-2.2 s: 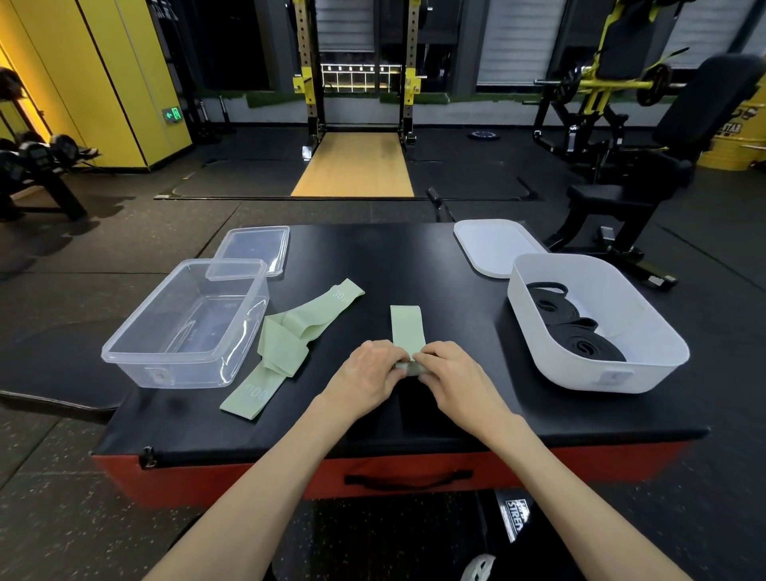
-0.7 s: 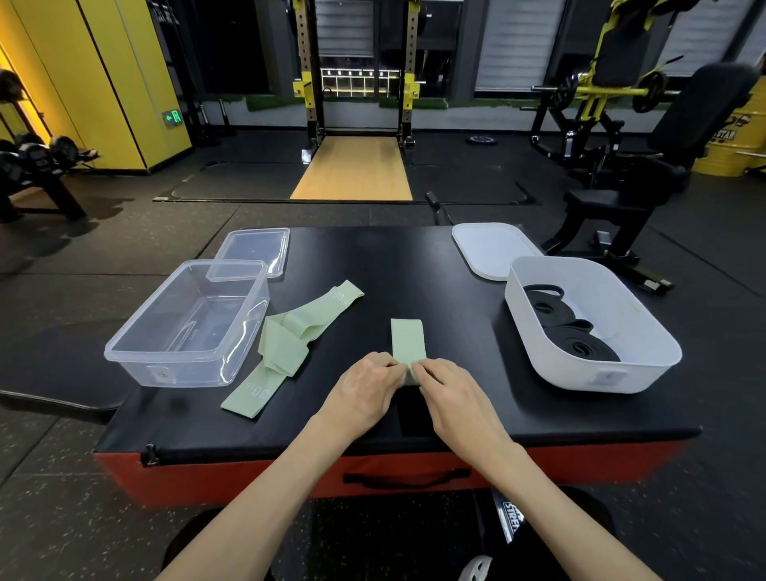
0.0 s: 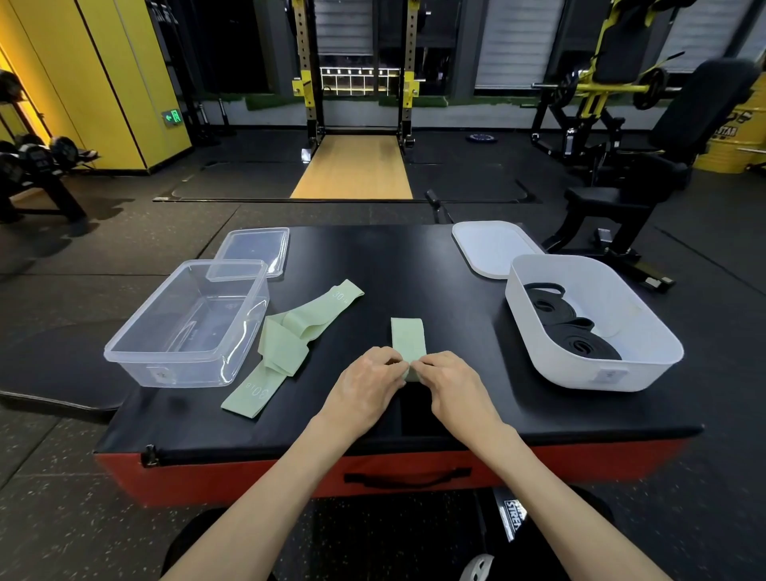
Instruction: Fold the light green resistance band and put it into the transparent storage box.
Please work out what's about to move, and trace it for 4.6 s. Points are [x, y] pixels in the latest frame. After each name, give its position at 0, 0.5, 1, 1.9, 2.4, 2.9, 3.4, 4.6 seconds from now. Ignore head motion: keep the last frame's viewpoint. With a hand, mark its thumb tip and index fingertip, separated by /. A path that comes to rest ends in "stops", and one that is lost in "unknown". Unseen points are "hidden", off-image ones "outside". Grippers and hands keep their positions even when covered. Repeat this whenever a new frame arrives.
left hand: [397, 384]/[396, 377] [398, 367]/[395, 373] [398, 371]/[401, 352] [398, 376]/[401, 375] [402, 368]/[397, 369] [396, 372]/[391, 371] [394, 359]/[386, 368] [392, 353]/[398, 357]
right hand: [435, 385]/[419, 379] [429, 395]/[416, 363] [433, 379]/[417, 371] [438, 397]/[415, 376] [432, 391]/[420, 383] [432, 374]/[420, 374] [428, 387]/[421, 376] [429, 365]/[417, 361]

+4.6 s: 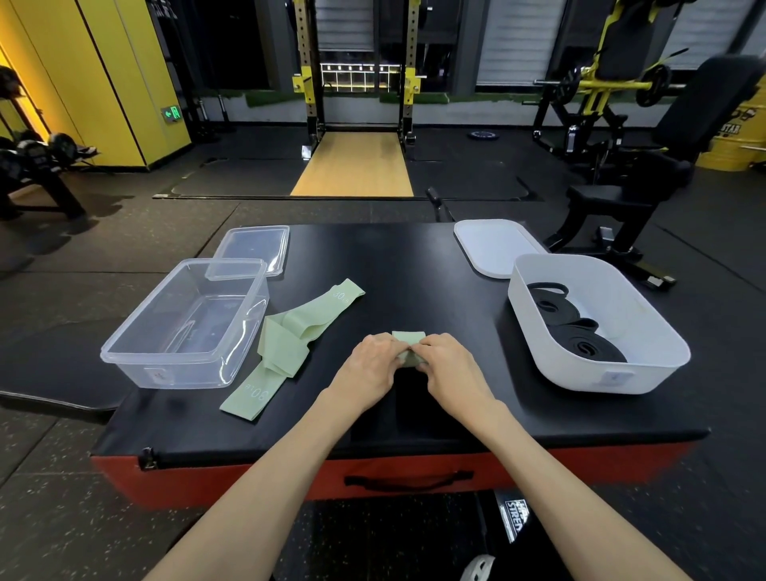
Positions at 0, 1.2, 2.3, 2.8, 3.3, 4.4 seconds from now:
light green resistance band: [409, 347] [410, 370] [408, 363] [409, 358] [405, 353] [358, 333]
left hand: [394, 354]/[399, 358] [394, 370]/[397, 373] [401, 360]/[393, 367] [397, 362]/[399, 356] [394, 351]/[395, 349] [350, 357]/[340, 342]
right hand: [432, 365]/[419, 362] [425, 392]/[417, 372] [424, 372]/[415, 358] [429, 358]/[415, 354] [418, 364]/[409, 347] [376, 362]/[387, 330]

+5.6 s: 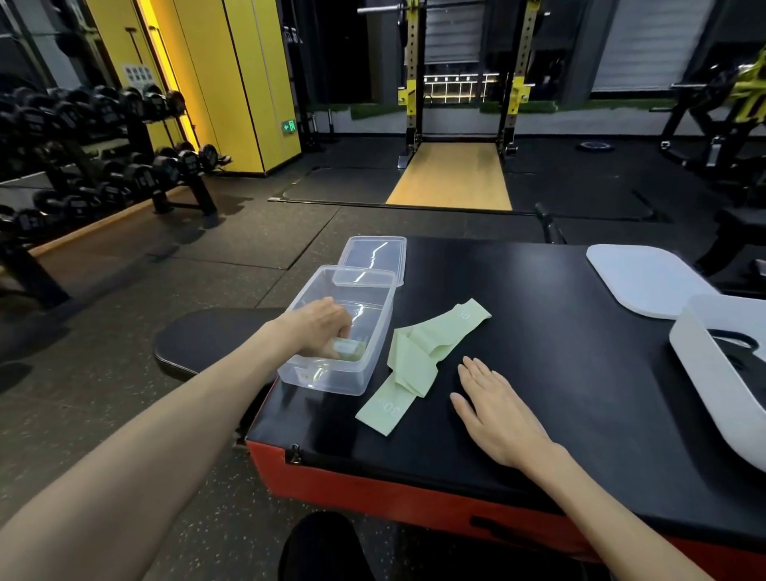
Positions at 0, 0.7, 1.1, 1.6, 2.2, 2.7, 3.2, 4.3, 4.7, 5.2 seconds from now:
light green resistance band: [346, 349] [338, 369] [337, 383] [340, 387] [353, 387] stops
light green resistance band: [416, 357] [416, 357] [416, 357] [416, 357] [416, 357] [416, 357] [426, 363] [509, 301] [557, 293] [590, 306]
left hand: [347, 348]/[341, 337] [335, 361]/[335, 360] [330, 362]/[341, 367] [332, 372]/[346, 377] [340, 368]/[353, 367] [428, 331]/[442, 318] [415, 358]/[426, 352] [521, 279]/[508, 276] [551, 286]/[559, 285] [578, 316]/[587, 316]
right hand: [454, 390]/[460, 357] [455, 391]/[461, 357] [455, 391]/[460, 358] [456, 391]/[461, 358] [455, 390]/[460, 358] [455, 389]/[462, 356] [456, 389]/[461, 357] [518, 302]/[509, 306] [582, 254]/[567, 266] [606, 230]/[585, 225]

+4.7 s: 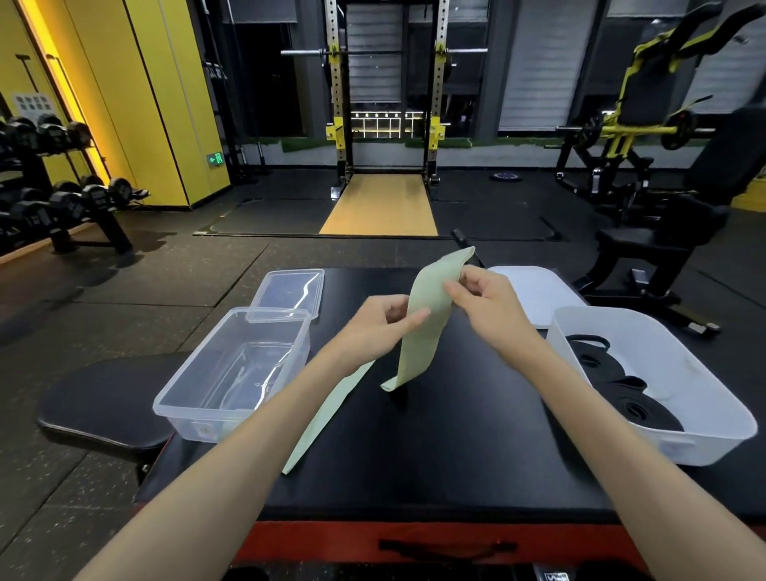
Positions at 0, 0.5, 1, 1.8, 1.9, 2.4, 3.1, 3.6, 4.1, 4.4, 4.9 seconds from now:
light green resistance band: [426, 319] [456, 327] [441, 371] [438, 383] [439, 383] [439, 387] [440, 391] [443, 399] stops
left hand: [427, 312]/[435, 310] [451, 337]/[461, 336] [433, 405]/[441, 393] [439, 449]/[437, 428] [441, 448]/[437, 429] [441, 459]/[438, 444] [437, 456]/[436, 459] [437, 460]/[435, 468] [438, 455]/[439, 458] stops
right hand: [448, 282]/[438, 293] [468, 261]/[452, 256] [451, 314]/[436, 303] [441, 405]/[433, 392] [444, 415]/[435, 399] [448, 456]/[451, 452] [460, 453]/[456, 457] [462, 458]/[457, 464] [460, 456]/[448, 460] [459, 467]/[448, 457] [475, 474]/[455, 466]

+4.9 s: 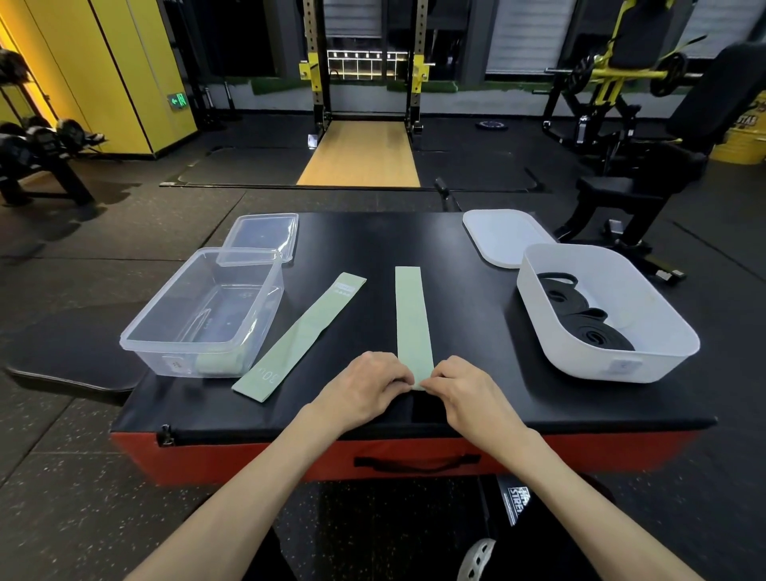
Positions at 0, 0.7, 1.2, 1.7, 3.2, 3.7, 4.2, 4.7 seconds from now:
left hand: [407, 381]/[411, 384] [410, 383]/[408, 386] [409, 374]/[410, 377] [411, 380]/[422, 385] [408, 367]/[408, 369] [405, 374]/[407, 371] [407, 366]/[406, 364] [406, 370]/[407, 363]
right hand: [443, 398]/[424, 391] [438, 384]/[428, 393] [436, 390]/[433, 391] [438, 390]/[422, 385] [429, 383]/[423, 373] [426, 373]/[421, 374] [426, 369]/[422, 357] [427, 367]/[419, 364]

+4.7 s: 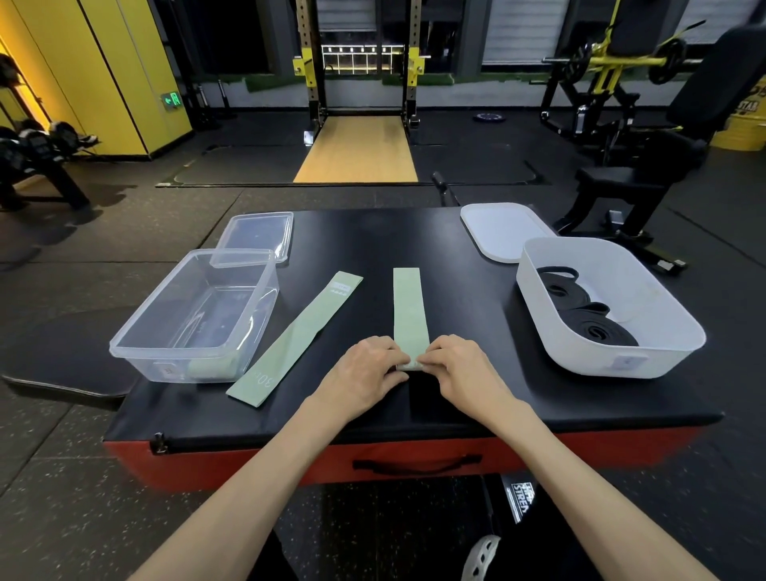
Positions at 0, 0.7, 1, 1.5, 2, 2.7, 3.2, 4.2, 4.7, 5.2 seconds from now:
left hand: [404, 371]/[405, 363] [404, 357]/[401, 360] [401, 362]/[402, 352] [397, 358]/[400, 353] [404, 374]/[402, 369] [408, 373]/[408, 364] [406, 361]/[405, 358] [403, 355]/[404, 355] [399, 365]/[402, 353] [402, 349]/[404, 345]
right hand: [426, 366]/[418, 364] [426, 367]/[420, 362] [424, 360]/[419, 356] [429, 363]/[422, 359] [429, 378]/[419, 369] [430, 368]/[420, 366] [429, 380]/[424, 364] [427, 372]/[424, 362] [428, 360]/[422, 355] [428, 356]/[422, 346]

